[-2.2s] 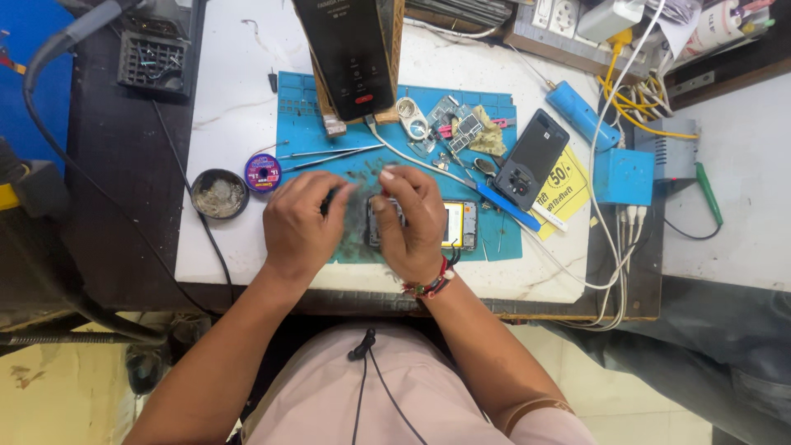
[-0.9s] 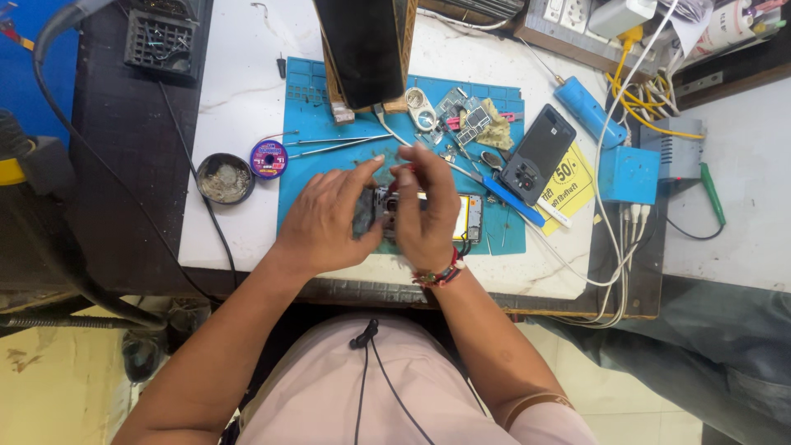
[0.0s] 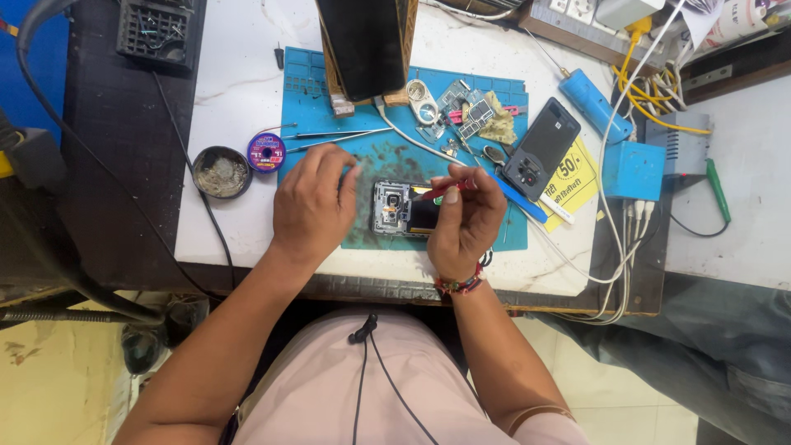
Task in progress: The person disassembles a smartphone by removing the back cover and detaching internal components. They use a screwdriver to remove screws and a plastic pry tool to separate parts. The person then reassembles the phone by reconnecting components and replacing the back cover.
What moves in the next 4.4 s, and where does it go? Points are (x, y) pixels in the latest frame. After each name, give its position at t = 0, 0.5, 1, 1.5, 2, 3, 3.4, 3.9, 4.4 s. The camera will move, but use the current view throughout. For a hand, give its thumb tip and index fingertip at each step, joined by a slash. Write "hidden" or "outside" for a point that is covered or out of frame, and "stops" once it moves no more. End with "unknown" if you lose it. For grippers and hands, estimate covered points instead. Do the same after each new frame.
red precision screwdriver: (442, 190) (426, 206) (420, 189) (418, 196) (416, 187) (423, 199) (396, 201) (410, 185) (407, 192)
left hand: (356, 170)/(348, 161) (365, 188)/(367, 164) (391, 238)/(387, 169) (390, 243)/(389, 169) (390, 242)/(389, 168) (371, 188)/(372, 172) (351, 175)/(361, 134) (386, 245)/(389, 158) (386, 244)/(390, 157)
right hand: (453, 195)/(478, 171) (413, 208)/(432, 202) (420, 191)/(422, 172) (434, 192)/(428, 171) (422, 189)/(423, 166) (434, 204)/(450, 183) (401, 208)/(398, 197) (407, 197)/(412, 176) (417, 193)/(413, 171)

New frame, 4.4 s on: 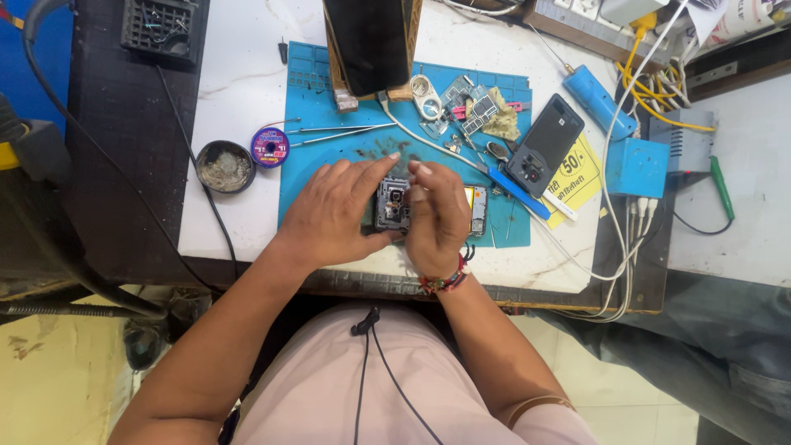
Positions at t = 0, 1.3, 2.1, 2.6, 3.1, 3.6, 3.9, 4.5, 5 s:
red precision screwdriver: (412, 188) (404, 206) (369, 205) hidden hidden hidden (395, 206) (440, 196) (439, 214)
left hand: (389, 241)/(394, 153) (344, 174)/(360, 131) (266, 258)/(289, 269) (261, 235)/(270, 232) (269, 230)/(267, 218) (312, 187)/(300, 170) (376, 253)/(357, 180) (378, 223)/(376, 214) (373, 223)/(380, 210)
right hand: (421, 190)/(418, 167) (414, 214)/(429, 195) (381, 212)/(372, 201) (380, 218)/(376, 207) (374, 221)/(375, 212) (385, 212)/(387, 198) (411, 201)/(406, 180) (454, 202)/(481, 176) (448, 221)/(471, 200)

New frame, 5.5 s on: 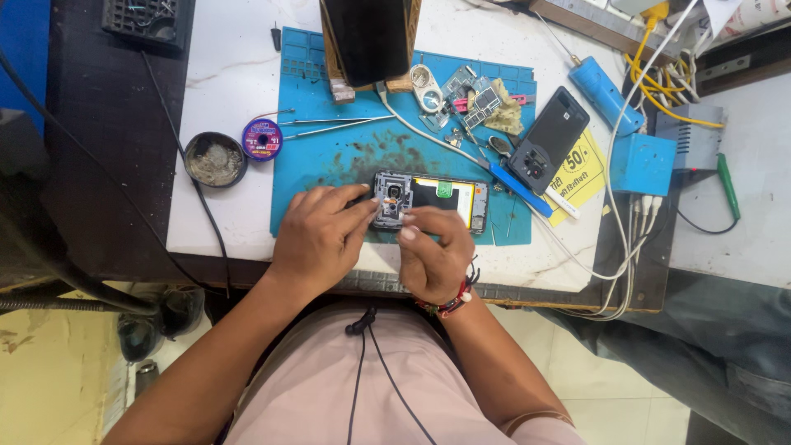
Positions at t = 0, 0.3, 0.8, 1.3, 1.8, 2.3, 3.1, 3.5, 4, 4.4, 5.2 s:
red precision screwdriver: (408, 222) (411, 213) (417, 211) (420, 208) (423, 213) (440, 203) (400, 217) hidden hidden hidden (394, 208)
left hand: (369, 219)/(377, 204) (355, 164)/(356, 147) (384, 239)/(382, 199) (391, 237)/(384, 197) (394, 240)/(386, 199) (374, 223)/(380, 192) (372, 208)/(378, 195) (370, 221)/(380, 194) (350, 161)/(355, 131) (371, 246)/(374, 186) (382, 233)/(375, 176)
right hand: (402, 233)/(404, 231) (417, 216)/(419, 212) (437, 218)/(431, 204) (428, 219)/(428, 200) (440, 213)/(456, 192) (455, 208)/(481, 185) (397, 222)/(412, 219) (371, 247)/(361, 244) (383, 223)/(378, 218) (392, 219)/(384, 210) (397, 213)/(403, 195)

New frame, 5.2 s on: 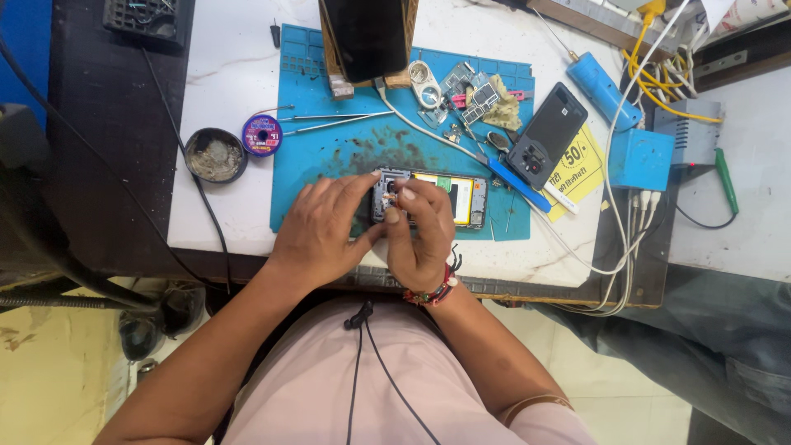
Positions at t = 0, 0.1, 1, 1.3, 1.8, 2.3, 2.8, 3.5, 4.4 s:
red precision screwdriver: (394, 205) (396, 207) (540, 190) (537, 186) (501, 171) (499, 173) (489, 164) (487, 164) (512, 184)
opened smartphone with exposed battery: (429, 199) (428, 200) (431, 199) (427, 202) (409, 200) stops
left hand: (382, 230)/(375, 173) (381, 230)/(376, 173) (397, 213)/(388, 143) (402, 240)/(397, 161) (383, 240)/(368, 153) (382, 238)/(370, 152) (397, 240)/(408, 194) (445, 237)/(443, 217) (445, 229)/(440, 204)
right hand: (397, 211)/(403, 192) (415, 208)/(407, 190) (555, 193)/(597, 179) (545, 190)/(587, 173) (509, 175)/(545, 153) (493, 174)/(517, 163) (503, 160)/(510, 138) (504, 159)/(518, 135) (521, 189)/(556, 166)

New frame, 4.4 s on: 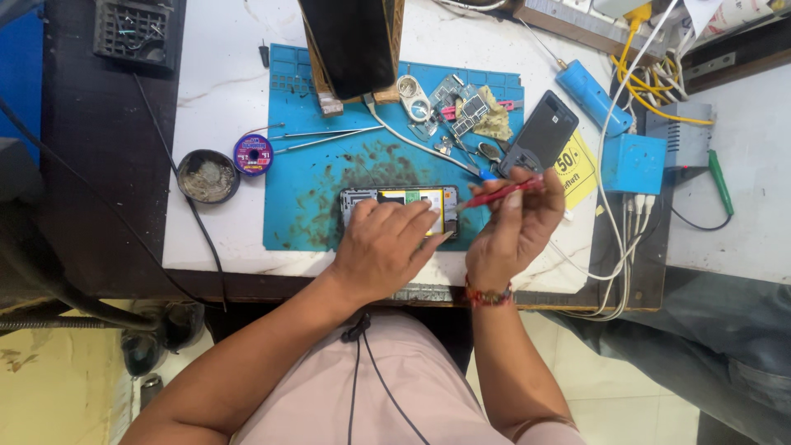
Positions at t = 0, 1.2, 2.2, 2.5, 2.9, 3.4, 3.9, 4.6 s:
red precision screwdriver: (504, 192) (475, 178) (464, 173) (464, 174) (461, 174) (468, 173) (500, 198) (483, 196)
left hand: (438, 240)/(432, 215) (429, 237)/(425, 228) (430, 238)/(429, 219) (431, 242)/(430, 221) (430, 241)/(429, 218) (430, 241)/(429, 220) (430, 237)/(425, 229) (432, 238)/(419, 233)
right hand: (514, 196)/(548, 172) (463, 176)/(479, 167) (478, 168)/(488, 144) (478, 172)/(486, 146) (476, 179)/(479, 150) (479, 171)/(495, 140) (521, 205)/(549, 183) (493, 197)/(514, 183)

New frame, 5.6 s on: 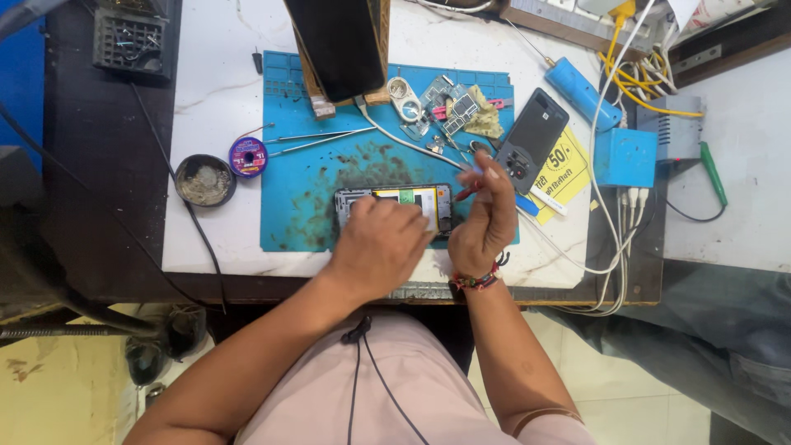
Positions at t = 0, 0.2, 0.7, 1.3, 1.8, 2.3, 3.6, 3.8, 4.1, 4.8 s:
red precision screwdriver: (467, 192) (464, 192) (468, 189) (469, 190) (474, 187) (505, 210) (470, 207) (475, 204) (466, 206) (466, 206)
left hand: (428, 239)/(426, 222) (431, 241)/(430, 226) (432, 243)/(430, 226) (433, 242)/(430, 226) (434, 242)/(430, 228) (432, 240)/(429, 232) (346, 178)/(344, 147) (418, 235)/(420, 216) (434, 249)/(437, 228) (436, 247)/(438, 225)
right hand: (481, 194)/(486, 173) (484, 195)/(482, 174) (481, 193)/(484, 172) (489, 195)/(490, 171) (489, 188)/(512, 159) (521, 217)/(555, 198) (483, 203)/(487, 188) (476, 204)/(488, 188) (486, 204)/(482, 184) (486, 203)/(486, 183)

